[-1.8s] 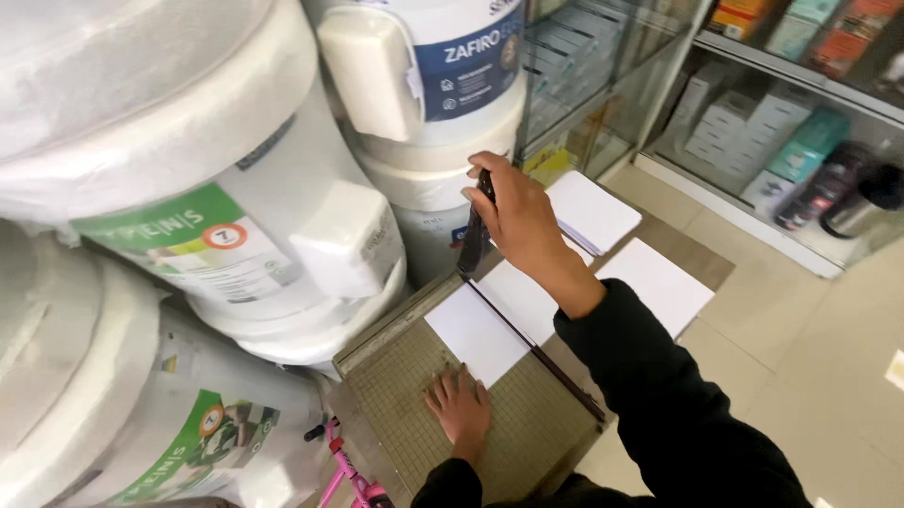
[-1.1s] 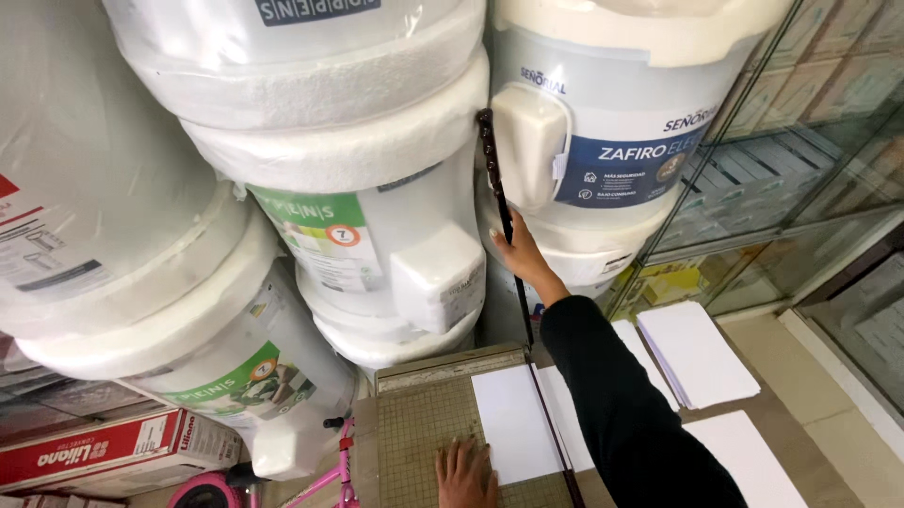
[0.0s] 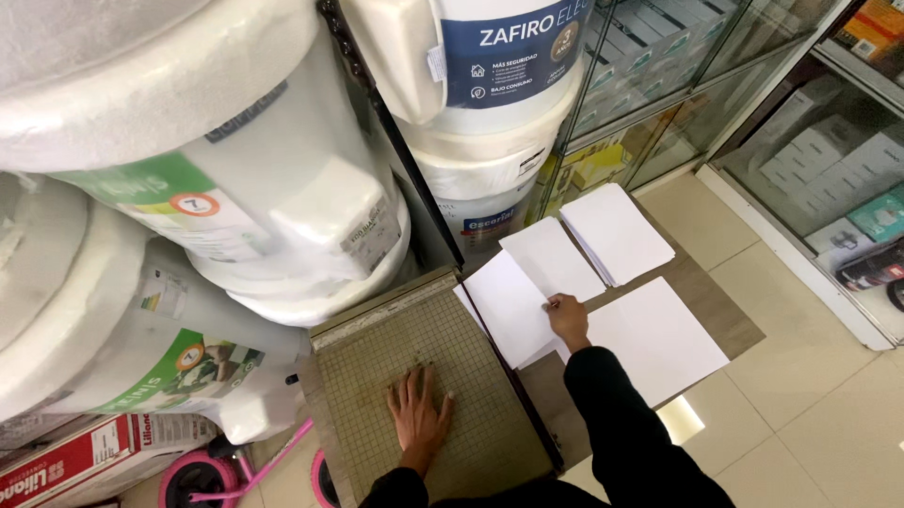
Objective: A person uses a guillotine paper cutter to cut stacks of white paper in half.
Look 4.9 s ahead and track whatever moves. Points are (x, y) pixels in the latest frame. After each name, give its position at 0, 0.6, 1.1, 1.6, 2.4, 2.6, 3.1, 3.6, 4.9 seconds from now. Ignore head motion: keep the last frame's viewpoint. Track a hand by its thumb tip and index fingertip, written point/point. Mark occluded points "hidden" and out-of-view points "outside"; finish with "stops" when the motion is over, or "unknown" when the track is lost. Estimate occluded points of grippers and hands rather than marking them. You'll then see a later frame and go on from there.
white half sheet of paper: (511, 308) (522, 311) (522, 302) (531, 286) (551, 268) stops
left hand: (451, 393)/(430, 366) (449, 390)/(430, 363) (450, 391)/(431, 365) (448, 391)/(430, 365) (448, 393)/(428, 367) (449, 396)/(429, 368) (459, 407)/(446, 389) (621, 443)/(601, 397) (650, 430)/(605, 403)
right hand: (546, 303)/(546, 302) (587, 271)/(599, 261) (516, 333)/(529, 282) (506, 325)/(510, 300) (518, 327)/(525, 307) (571, 393)/(583, 375) outside (720, 406)/(725, 393) (721, 362)/(726, 355)

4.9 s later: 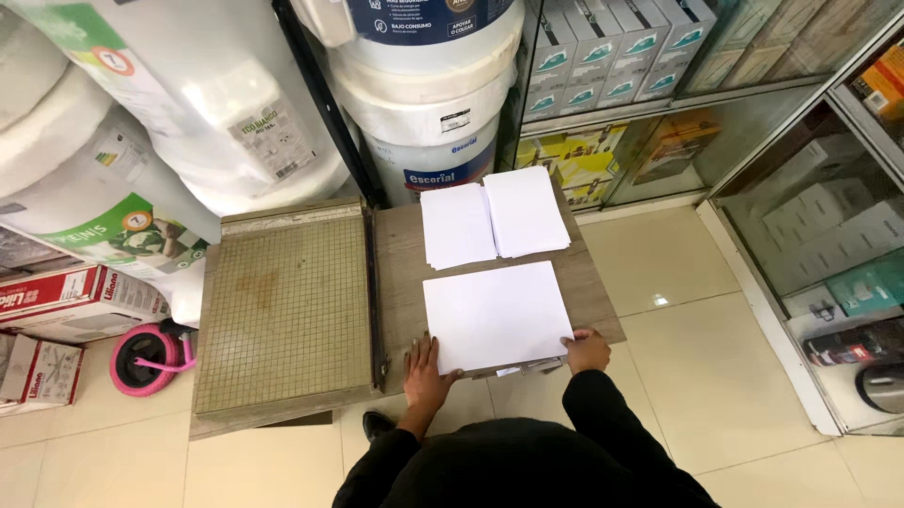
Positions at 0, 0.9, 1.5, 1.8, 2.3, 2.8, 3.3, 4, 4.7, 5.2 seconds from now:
white paper sheet: (497, 316) (497, 316) (500, 319) (502, 318) (523, 304) (471, 282) (323, 258) (263, 284) (321, 269) (330, 256)
left hand: (463, 370)/(435, 337) (464, 372)/(433, 337) (466, 375)/(433, 339) (467, 375)/(434, 338) (458, 339)/(436, 326) (392, 325)/(391, 324) (258, 323)/(258, 323) (205, 323)/(204, 324) (238, 297)/(232, 287) (275, 311)/(274, 272)
right hand: (566, 340)/(574, 336) (577, 344)/(580, 340) (571, 343)/(577, 339) (569, 342)/(579, 338) (598, 342)/(596, 333) (543, 314)/(547, 313) (425, 275)/(428, 266) (288, 316)/(290, 305) (272, 332)/(281, 301) (277, 342)/(291, 286)

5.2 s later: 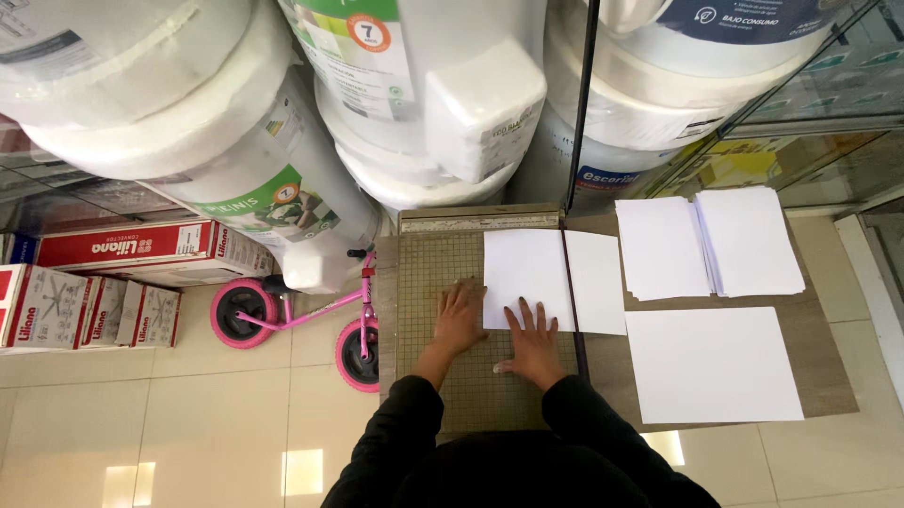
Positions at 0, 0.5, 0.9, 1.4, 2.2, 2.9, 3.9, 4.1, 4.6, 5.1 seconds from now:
black guillotine blade arm: (583, 87) (583, 87) (583, 87) (583, 87) (583, 87) (583, 87) (583, 87) (583, 87) (572, 50) (623, 151)
white paper sheet: (554, 281) (554, 280) (558, 280) (560, 279) (575, 274) (565, 278) (566, 293) stops
left hand: (489, 335)/(485, 289) (488, 340)/(486, 293) (487, 339)/(486, 294) (487, 339)/(501, 297) (482, 338)/(499, 296) (481, 338)/(499, 296) (488, 347)/(505, 294) (490, 313)/(511, 295) (505, 324)/(504, 298) (499, 348)/(515, 297)
right hand: (495, 372)/(505, 309) (495, 368)/(509, 305) (492, 369)/(521, 309) (584, 317)/(616, 327) (631, 309)/(631, 314) (616, 312)/(658, 311) (607, 110)/(613, 85) outside outside (683, 58)/(717, 54)

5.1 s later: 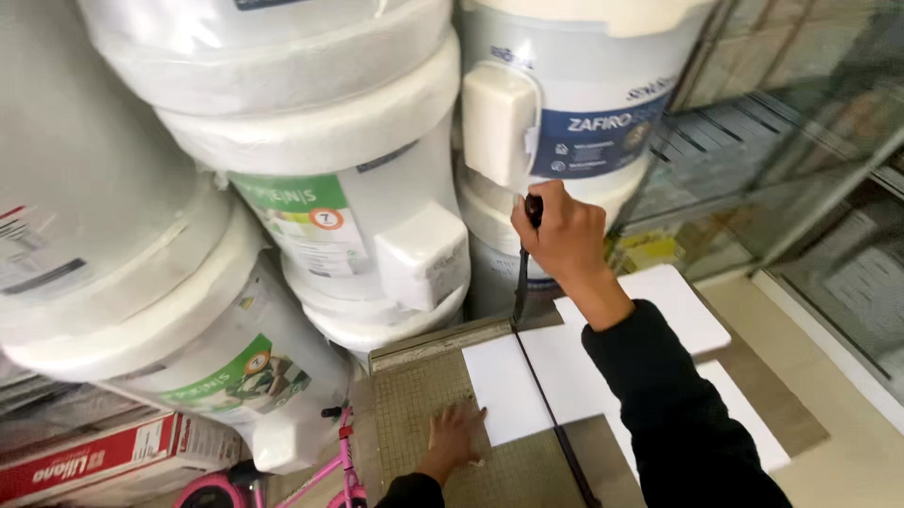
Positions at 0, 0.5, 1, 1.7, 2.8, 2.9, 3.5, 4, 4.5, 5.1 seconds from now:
black guillotine blade arm: (524, 261) (576, 434) (576, 448) (581, 442) (480, 199) (480, 199) (486, 233) stops
white paper sheet: (534, 381) (534, 381) (534, 381) (534, 381) (534, 381) (534, 381) (534, 381) (530, 381) (560, 377) (573, 374)
white half sheet of paper: hidden hidden (574, 382) (574, 382) (574, 382) (574, 382) (566, 367) (580, 374) (601, 370) hidden
left hand: (481, 464)/(485, 408) (482, 469)/(486, 413) (481, 471)/(486, 416) (481, 470)/(484, 417) (478, 468)/(480, 412) (478, 467)/(481, 412) (476, 462)/(485, 407) (477, 461)/(494, 403) (522, 452)/(522, 393) (607, 401)/(552, 388)
right hand: (523, 199)/(540, 194) outside outside outside/(643, 496) (465, 181)/(481, 171) (465, 183)/(483, 170) (558, 392)/(565, 386) (577, 416)/(576, 411) (587, 403)/(594, 399) (604, 392)/(614, 385)

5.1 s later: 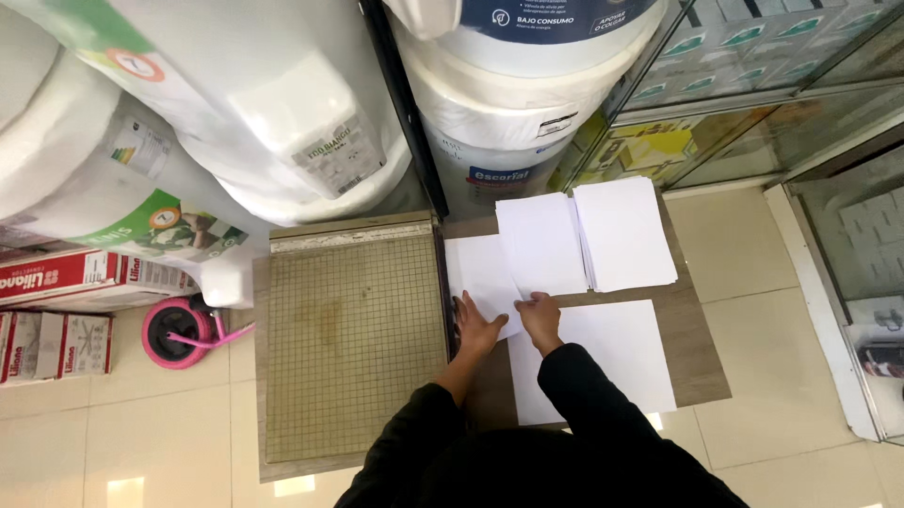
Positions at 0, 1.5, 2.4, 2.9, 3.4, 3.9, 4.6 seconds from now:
white paper sheet: (482, 282) (540, 240) (536, 247) stops
white paper sheet: (600, 360) (600, 360) (600, 360) (600, 360) (600, 360) (591, 380) (637, 368)
left hand: (510, 314)/(463, 289) (537, 267)/(508, 240) (515, 408)/(496, 368) (526, 442)/(525, 414) (529, 443)/(528, 417) (532, 444)/(521, 401) (552, 419)/(539, 399)
right hand: (516, 302)/(532, 295) (562, 289)/(575, 258) (655, 406)/(685, 403) (657, 406)/(669, 406) (666, 419)/(674, 413) (660, 408)/(662, 402) (712, 419)/(708, 410)

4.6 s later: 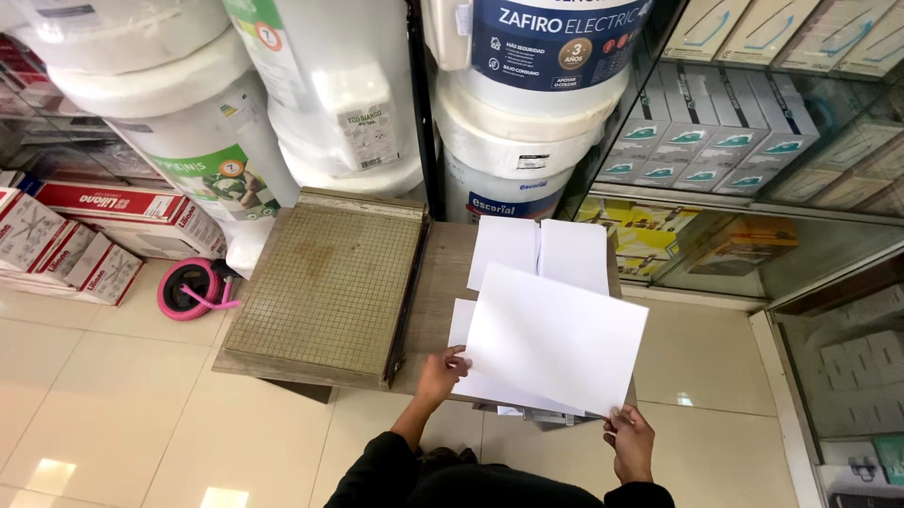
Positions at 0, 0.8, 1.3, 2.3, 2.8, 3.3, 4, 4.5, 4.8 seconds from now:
white paper sheet: (552, 340) (422, 268) (337, 246) (363, 244) (382, 242) (411, 254) (417, 254) (410, 253) (410, 253)
left hand: (470, 361)/(467, 349) (327, 322)/(328, 320) (254, 284)/(255, 282) (290, 268)/(280, 258) (320, 261)/(324, 248) (347, 264)/(355, 246) (350, 265)/(359, 244) (350, 266)/(358, 242) (347, 259)/(354, 235)
right hand: (612, 409)/(611, 403) (484, 316)/(488, 311) (378, 284)/(396, 280) (319, 289)/(331, 267) (390, 264)/(414, 264) (444, 289)/(447, 295) (461, 294)/(472, 302) stops

